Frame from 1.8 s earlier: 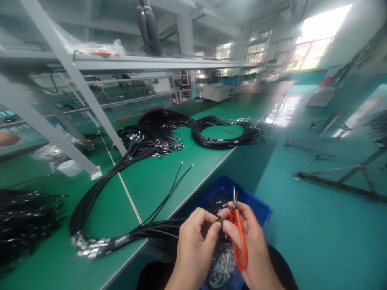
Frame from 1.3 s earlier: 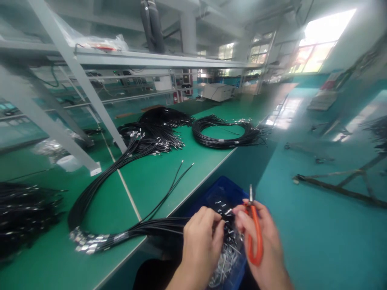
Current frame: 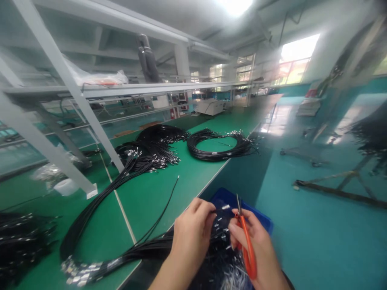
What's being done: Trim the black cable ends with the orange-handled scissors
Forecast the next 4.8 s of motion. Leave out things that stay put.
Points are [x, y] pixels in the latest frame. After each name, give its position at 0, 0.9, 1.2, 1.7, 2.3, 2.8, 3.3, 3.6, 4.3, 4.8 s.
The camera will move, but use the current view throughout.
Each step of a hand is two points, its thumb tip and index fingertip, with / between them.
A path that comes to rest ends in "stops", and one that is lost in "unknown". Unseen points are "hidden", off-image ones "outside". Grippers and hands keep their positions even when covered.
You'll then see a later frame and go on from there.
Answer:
orange-handled scissors: [245, 234] [242, 237] [236, 239] [231, 243] [228, 239] [228, 235] [229, 235] [219, 241] [226, 259] [219, 256]
single black cable: [166, 238] [168, 252] [168, 254] [158, 253] [155, 254] [154, 254] [154, 255] [154, 255] [153, 251] [162, 245]
left hand: [211, 213]/[216, 213] [223, 245]/[223, 254] [220, 243]/[220, 248] [210, 233]/[212, 240] [201, 236]/[210, 235] [211, 241]/[210, 245] [209, 240]/[206, 248] [212, 240]/[209, 248] [202, 230]/[201, 233] [206, 233]/[208, 237]
right hand: [229, 219]/[235, 211] [226, 226]/[232, 214] [223, 230]/[225, 221] [219, 234]/[219, 225] [216, 229]/[218, 222] [213, 224]/[217, 215] [215, 227]/[221, 215] [210, 234]/[215, 219] [209, 262]/[213, 246] [203, 261]/[207, 253]

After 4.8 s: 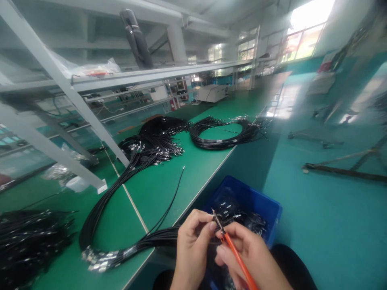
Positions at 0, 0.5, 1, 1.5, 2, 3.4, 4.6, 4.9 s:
orange-handled scissors: [230, 244] [233, 243] [233, 244] [238, 250] [247, 230] [240, 241] [228, 226] [228, 224]
single black cable: [169, 239] [170, 238] [170, 239] [172, 237] [176, 242] [166, 245] [158, 248] [157, 248]
left hand: [216, 223]/[218, 227] [214, 220]/[215, 223] [214, 221]/[215, 224] [214, 219]/[217, 222] [221, 228]/[224, 237] [217, 225]/[212, 230] [212, 226]/[213, 234] [210, 228]/[213, 236]
right hand: [214, 249]/[217, 241] [217, 243]/[221, 242] [218, 249]/[221, 244] [225, 258]/[227, 246] [226, 219]/[235, 207] [229, 241]/[223, 241] [213, 222]/[216, 205] [214, 222]/[214, 206]

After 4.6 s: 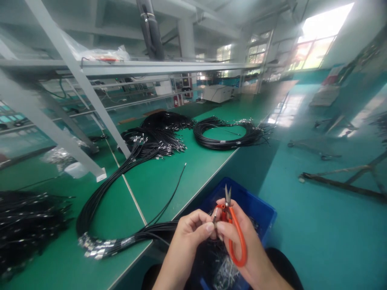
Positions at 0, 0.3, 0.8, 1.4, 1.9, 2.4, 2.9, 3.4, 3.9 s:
orange-handled scissors: [232, 224] [232, 222] [237, 226] [231, 226] [240, 243] [239, 242] [236, 249] [232, 227] [236, 227]
left hand: [216, 222]/[217, 230] [214, 225]/[216, 232] [221, 225]/[218, 233] [214, 226]/[220, 232] [211, 223]/[210, 228] [212, 223]/[211, 229] [211, 221]/[211, 226] [217, 228]/[215, 236] [208, 219]/[208, 227]
right hand: [218, 219]/[221, 203] [219, 219]/[219, 204] [219, 219]/[225, 204] [212, 221]/[222, 203] [238, 252]/[224, 237] [234, 243]/[220, 239] [222, 255]/[225, 243] [216, 216]/[223, 207] [223, 220]/[225, 207]

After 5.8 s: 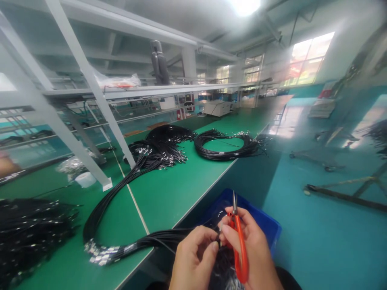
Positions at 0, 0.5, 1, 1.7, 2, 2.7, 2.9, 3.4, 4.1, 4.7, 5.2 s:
orange-handled scissors: [238, 234] [231, 236] [227, 240] [225, 233] [227, 231] [221, 234] [223, 230] [222, 232] [218, 230] [221, 249] [221, 247]
single black cable: [166, 245] [168, 245] [163, 242] [156, 237] [165, 239] [165, 239] [165, 238] [165, 239] [166, 239] [165, 235] [168, 234]
left hand: [215, 242]/[220, 245] [215, 239]/[216, 248] [208, 226]/[209, 235] [198, 227]/[204, 225] [211, 234]/[211, 239] [210, 232]/[207, 241] [210, 232]/[208, 241] [211, 232]/[210, 239] [210, 230]/[208, 237] [208, 223]/[205, 227] [211, 226]/[210, 231]
right hand: [221, 222]/[227, 211] [221, 226]/[222, 220] [214, 228]/[219, 222] [214, 221]/[218, 216] [214, 217]/[217, 213] [212, 227]/[216, 214] [210, 223]/[214, 211] [212, 223]/[217, 212] [218, 226]/[215, 217] [206, 257]/[210, 250] [204, 246]/[208, 246]

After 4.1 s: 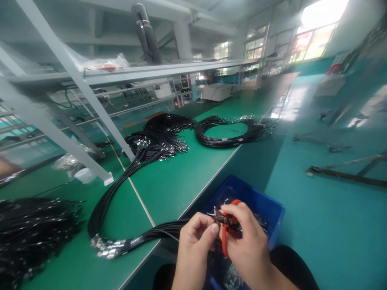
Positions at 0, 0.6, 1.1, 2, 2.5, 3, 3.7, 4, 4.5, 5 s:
orange-handled scissors: [227, 223] [231, 242] [231, 240] [236, 238] [255, 231] [248, 232] [244, 240] [243, 238] [258, 230] [284, 231]
bundle of black cables with white labels: [103, 247] [103, 247] [103, 247] [103, 247] [103, 247] [103, 247] [103, 247] [103, 247] [103, 247] [95, 259]
single black cable: [171, 235] [170, 230] [173, 228] [175, 227] [179, 229] [177, 233] [172, 234] [171, 232] [169, 234] hidden
left hand: [218, 224]/[216, 230] [215, 216]/[213, 221] [218, 219]/[217, 223] [220, 219]/[221, 222] [222, 219]/[223, 226] [223, 225]/[224, 235] [222, 223]/[216, 228] [221, 222]/[215, 227] [210, 221]/[211, 214] [143, 258]/[140, 257]
right hand: [226, 219]/[223, 210] [215, 251]/[219, 243] [212, 240]/[216, 239] [220, 241]/[224, 240] [236, 230]/[241, 217] [229, 226]/[236, 210] [235, 243]/[227, 240] [230, 245]/[227, 242] [241, 229]/[241, 219] [263, 217]/[260, 207]

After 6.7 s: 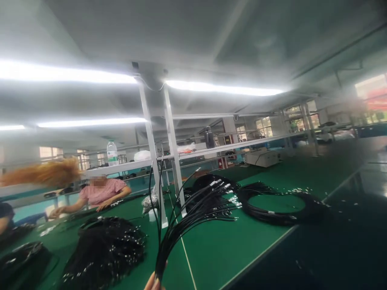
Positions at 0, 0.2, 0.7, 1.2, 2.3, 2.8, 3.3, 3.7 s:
orange-handled scissors: hidden hidden hidden [233, 275] [275, 279] [263, 278] [251, 265] [243, 274]
bundle of black cables with white labels: hidden hidden [167, 275] hidden [162, 241] [161, 246] [163, 241] [158, 256]

